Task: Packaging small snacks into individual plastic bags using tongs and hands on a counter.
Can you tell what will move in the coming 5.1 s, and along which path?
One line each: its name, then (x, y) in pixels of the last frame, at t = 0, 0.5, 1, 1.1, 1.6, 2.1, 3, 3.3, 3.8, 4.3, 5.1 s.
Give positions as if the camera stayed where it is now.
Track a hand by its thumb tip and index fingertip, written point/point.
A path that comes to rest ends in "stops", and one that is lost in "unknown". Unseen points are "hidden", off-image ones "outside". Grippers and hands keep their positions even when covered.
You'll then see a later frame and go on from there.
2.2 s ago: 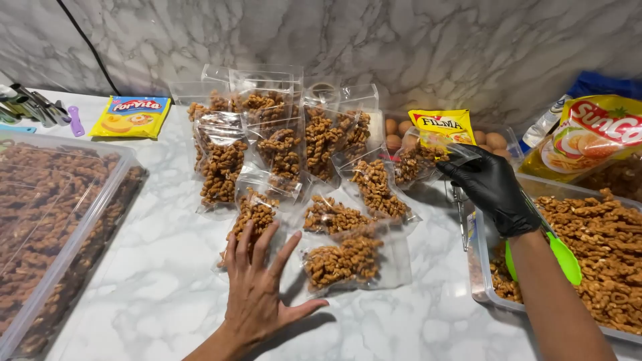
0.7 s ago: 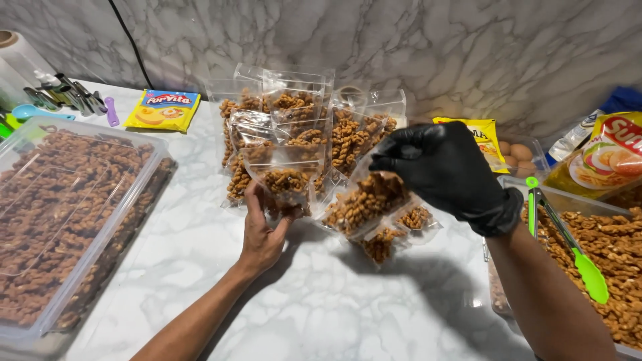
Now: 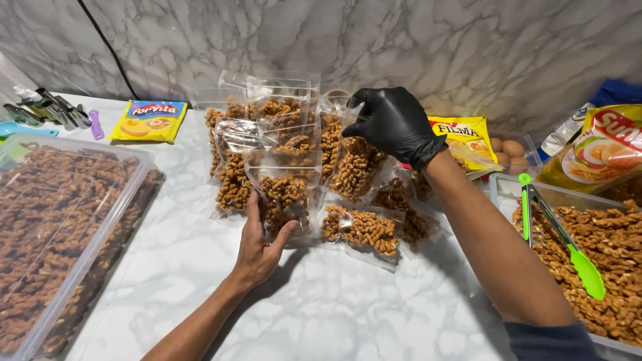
clear bag of twisted snacks: (284, 197) (287, 201) (302, 200) (301, 202) (304, 214) (305, 223) (301, 229) (306, 233) (305, 230) (317, 240) (311, 245)
clear bag of twisted snacks: (354, 166) (385, 184) stops
clear bag of twisted snacks: (446, 165) (446, 165) (453, 179) (463, 173) (411, 162) (467, 170) (438, 211) stops
clear bag of twisted snacks: (361, 230) (361, 230) (361, 230) (361, 230) (361, 230) (361, 230) (361, 230) (361, 230) (364, 247) (365, 242) (368, 237)
clear bag of twisted snacks: (405, 209) (405, 209) (405, 209) (405, 209) (405, 209) (405, 209) (405, 209) (405, 209) (405, 209) (405, 209) (507, 242)
left hand: (295, 225)/(264, 186) (297, 223)/(259, 179) (311, 228)/(291, 184) (322, 236)/(295, 187) (346, 285)/(346, 228) (351, 292)/(341, 224) (344, 284)/(336, 227) (338, 293)/(338, 231) (330, 282)/(330, 231) (345, 303)/(339, 233) (345, 302)/(340, 235)
right hand: (346, 133)/(352, 112) (466, 140)/(494, 122) (479, 161)/(480, 156) (498, 141)/(497, 139) (442, 123)/(441, 123) (499, 143)/(497, 141) (422, 153)/(436, 132) (380, 278)/(397, 221) (364, 302)/(384, 254) (362, 287)/(374, 244) (482, 276)/(521, 218)

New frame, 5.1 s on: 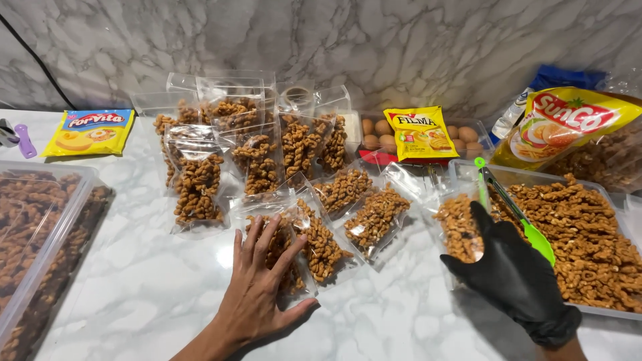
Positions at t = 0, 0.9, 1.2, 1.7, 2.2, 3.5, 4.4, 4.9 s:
clear bag of twisted snacks: (459, 227) (360, 206) (361, 206) (358, 205) (351, 210) (318, 207) (323, 210) (323, 210)
left hand: (318, 302)/(306, 236) (319, 300)/(311, 234) (316, 300)/(311, 237) (314, 291)/(303, 232) (321, 294)/(296, 221) (304, 266)/(282, 213) (288, 259)/(273, 215) (283, 257)/(271, 219)
right hand: (446, 259)/(477, 200) (346, 237)/(376, 189) (350, 240)/(379, 190) (340, 270)/(349, 216) (335, 272)/(344, 213) (335, 252)/(323, 218) (370, 252)/(385, 197) (355, 265)/(366, 200)

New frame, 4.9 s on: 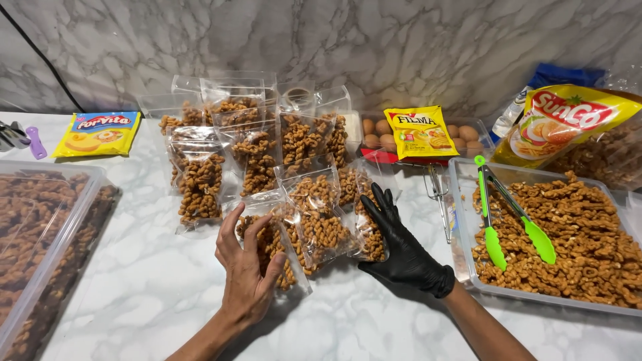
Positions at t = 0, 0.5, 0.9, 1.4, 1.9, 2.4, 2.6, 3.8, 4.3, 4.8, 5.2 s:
clear bag of twisted snacks: (269, 247) (266, 248) (269, 225) stops
left hand: (281, 254)/(270, 218) (259, 243)/(259, 219) (273, 260)/(265, 226) (374, 343)/(392, 338) (484, 357)/(494, 353) (477, 341)/(481, 336) (480, 338)/(482, 334) (486, 341)/(488, 338) outside outside outside
right hand: (353, 263)/(364, 198) (358, 274)/(368, 200) (363, 279)/(378, 197) outside outside outside outside outside outside outside outside

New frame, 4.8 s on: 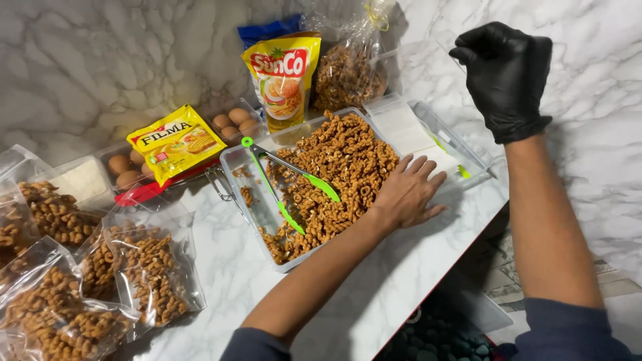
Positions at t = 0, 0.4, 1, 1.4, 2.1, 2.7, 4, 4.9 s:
empty clear plastic bag: (417, 68) (175, 196) outside outside outside (54, 220) (71, 132) (88, 123)
left hand: (448, 209)/(441, 177) (343, 179)/(272, 94) (267, 201)/(206, 104) (260, 196)/(206, 99) (259, 195)/(202, 96) (262, 196)/(206, 97) (233, 144)/(226, 119) (229, 140)/(222, 120)
right hand: (452, 47)/(459, 43) (314, 136)/(313, 122) (246, 146)/(245, 138) (246, 153)/(246, 140) (240, 153)/(237, 140) (246, 165)/(246, 143) (227, 155)/(219, 117) (236, 145)/(227, 132)

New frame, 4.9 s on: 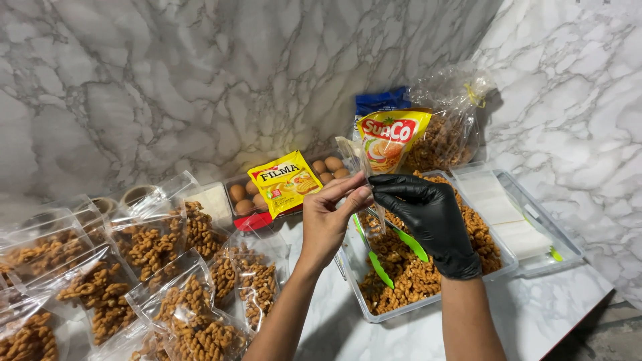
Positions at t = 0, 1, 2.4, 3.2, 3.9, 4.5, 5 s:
empty clear plastic bag: (362, 186) (384, 248) (391, 243) (392, 247) (378, 231) stops
left hand: (369, 190)/(362, 171) (372, 192)/(375, 192) (374, 188)/(373, 198) (379, 188)/(375, 185) (373, 197)/(375, 197) (373, 196)/(376, 201) (375, 208)/(378, 208)
right hand: (379, 195)/(373, 184) (382, 182)/(377, 184) (385, 181)/(379, 178) (387, 175)/(383, 163) (388, 190)/(379, 182) (388, 197)/(381, 194) (390, 203)/(382, 200)

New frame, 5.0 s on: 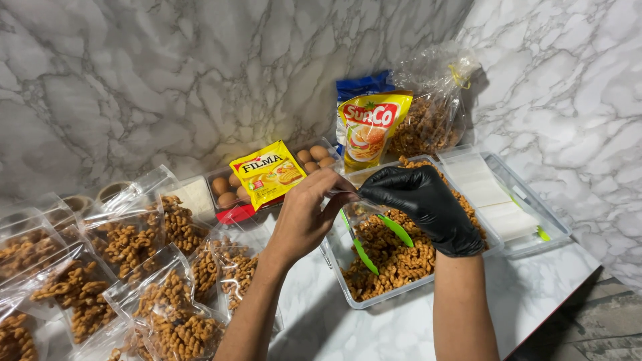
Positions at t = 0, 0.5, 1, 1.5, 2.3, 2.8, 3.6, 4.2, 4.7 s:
empty clear plastic bag: (356, 219) (356, 180) (337, 160) (319, 151) (317, 150) (328, 137) (302, 179) (276, 175) (261, 178)
left hand: (352, 195)/(354, 195) (356, 179)/(325, 155) (339, 175)/(338, 185) (327, 177)/(330, 196) (338, 180)/(337, 198) (366, 186)/(345, 199) (280, 153)/(300, 162) (313, 151)/(298, 162) (306, 149)/(275, 160)
right hand: (368, 189)/(360, 187) (377, 168)/(380, 158) (349, 173)/(354, 156) (340, 178)/(334, 169) (352, 162)/(349, 158) (364, 169)/(361, 149) (322, 181)/(323, 183) (309, 191)/(308, 174) (296, 201)/(290, 186)

